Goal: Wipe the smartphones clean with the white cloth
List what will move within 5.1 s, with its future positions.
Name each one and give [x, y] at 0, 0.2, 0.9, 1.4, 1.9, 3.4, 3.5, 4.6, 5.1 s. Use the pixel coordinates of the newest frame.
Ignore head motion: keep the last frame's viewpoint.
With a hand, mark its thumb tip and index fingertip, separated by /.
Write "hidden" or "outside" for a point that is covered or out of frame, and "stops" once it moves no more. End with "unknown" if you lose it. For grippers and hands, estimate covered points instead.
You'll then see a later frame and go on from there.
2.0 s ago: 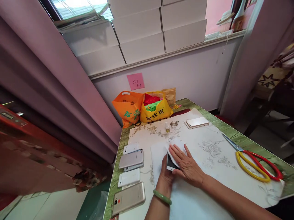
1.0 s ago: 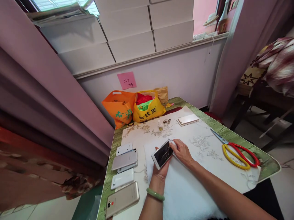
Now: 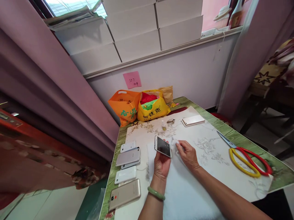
white smartphone with cracked screen: [163, 147] [166, 147] [171, 144] [167, 145] [166, 150] hidden [162, 149] hidden [165, 154]
white cloth: [184, 189] [183, 186] [184, 188] [184, 188] [187, 181] [182, 194] [182, 192] [184, 191] [185, 189]
left hand: [160, 148]/[160, 142] [161, 148]/[162, 144] [166, 148]/[167, 150] [163, 146]/[164, 143] [157, 147]/[164, 142] unknown
right hand: [178, 145]/[177, 145] [176, 147]/[176, 141] [173, 152]/[171, 142] [171, 152]/[172, 144] [188, 136]/[188, 136] [167, 187]/[162, 161] [168, 172]/[161, 159] [155, 157]/[155, 141] [162, 146]/[164, 133]

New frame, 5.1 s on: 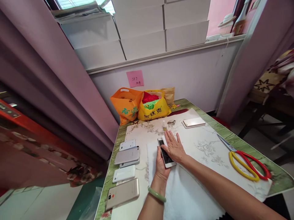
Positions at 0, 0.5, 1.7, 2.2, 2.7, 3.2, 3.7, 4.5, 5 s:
white smartphone with cracked screen: [166, 153] hidden [166, 152] [163, 146] [164, 154] [164, 152] [166, 155] [167, 154] [172, 154]
white cloth: [185, 189] [185, 191] [190, 187] [189, 190] [187, 192] [187, 196] [188, 194] [188, 190] [191, 184]
right hand: [162, 145]/[165, 132] [157, 163]/[156, 143] [184, 141]/[184, 143] [169, 153]/[170, 155] [163, 147]/[164, 149] [171, 163]/[170, 163] [169, 147]/[167, 148] [170, 151]/[168, 150] [174, 142]/[174, 141]

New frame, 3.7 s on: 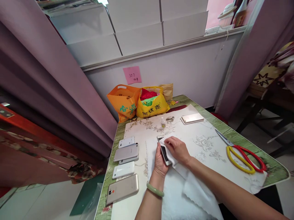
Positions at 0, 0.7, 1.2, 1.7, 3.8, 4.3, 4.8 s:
white smartphone with cracked screen: [164, 152] [165, 150] [170, 151] [166, 144] [167, 151] stops
white cloth: [186, 188] [186, 185] [188, 179] [190, 179] [190, 178] [189, 176] [187, 174]
left hand: [160, 143]/[166, 140] [160, 142]/[169, 140] [166, 142]/[174, 141] [163, 141]/[170, 143] [164, 144]/[168, 142] unknown
right hand: [167, 143]/[166, 144] [168, 147]/[166, 146] [173, 138]/[172, 137] [171, 151]/[167, 149] [172, 147]/[167, 140] [172, 147]/[169, 144] [172, 145]/[168, 141]

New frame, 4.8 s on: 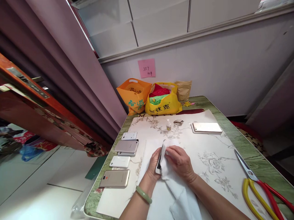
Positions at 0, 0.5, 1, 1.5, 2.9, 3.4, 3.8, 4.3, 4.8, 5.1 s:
white smartphone with cracked screen: [160, 157] [160, 153] [161, 156] [159, 152] [159, 154] [167, 158] [165, 157] [162, 155] [163, 158] [165, 160]
left hand: [162, 149]/[164, 149] [160, 149]/[163, 147] [162, 150]/[163, 150] [157, 147]/[161, 149] [158, 147]/[162, 149] [165, 148]/[169, 145] unknown
right hand: [169, 154]/[165, 149] [167, 158]/[164, 153] [170, 156]/[164, 149] [163, 169]/[158, 167] [165, 164]/[159, 158] [176, 150]/[174, 150] [161, 177]/[155, 168] [166, 163]/[163, 160] [170, 156]/[168, 156] [176, 147]/[176, 147]

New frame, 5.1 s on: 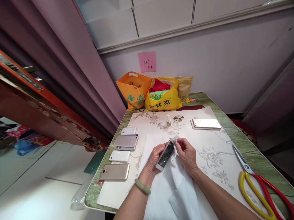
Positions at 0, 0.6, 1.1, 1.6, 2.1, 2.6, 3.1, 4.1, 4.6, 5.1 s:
white smartphone with cracked screen: [165, 155] [161, 149] [164, 152] [164, 152] [162, 155] [163, 149] [166, 154] [165, 154] [165, 150] [166, 156]
left hand: [166, 146]/[169, 145] [162, 143]/[163, 147] [165, 146]/[167, 146] [164, 145]/[168, 143] [165, 145]/[168, 145] [161, 143]/[162, 146] [168, 145]/[172, 143] [167, 146]/[170, 142] [166, 145]/[168, 142] [168, 147]/[171, 142]
right hand: [176, 142]/[176, 143] [163, 169]/[159, 170] [170, 148]/[171, 147] [182, 142]/[185, 140] [172, 148]/[170, 140] [162, 168]/[161, 168] [177, 141]/[178, 141] [174, 144]/[174, 143] [164, 163]/[159, 161] [175, 146]/[171, 139]

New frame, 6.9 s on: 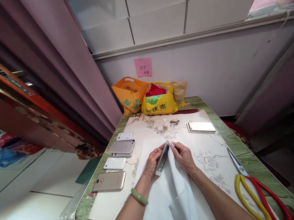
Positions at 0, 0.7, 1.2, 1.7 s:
white smartphone with cracked screen: [162, 158] [158, 156] [156, 154] [158, 151]
white cloth: [173, 188] [173, 195] [174, 200] [173, 203]
left hand: [162, 150]/[165, 146] [156, 148]/[158, 149] [153, 146]/[156, 149] [156, 148]/[158, 146]
right hand: [172, 147]/[169, 145] [171, 149]/[170, 148] [164, 170]/[163, 173] [161, 175]/[155, 174]

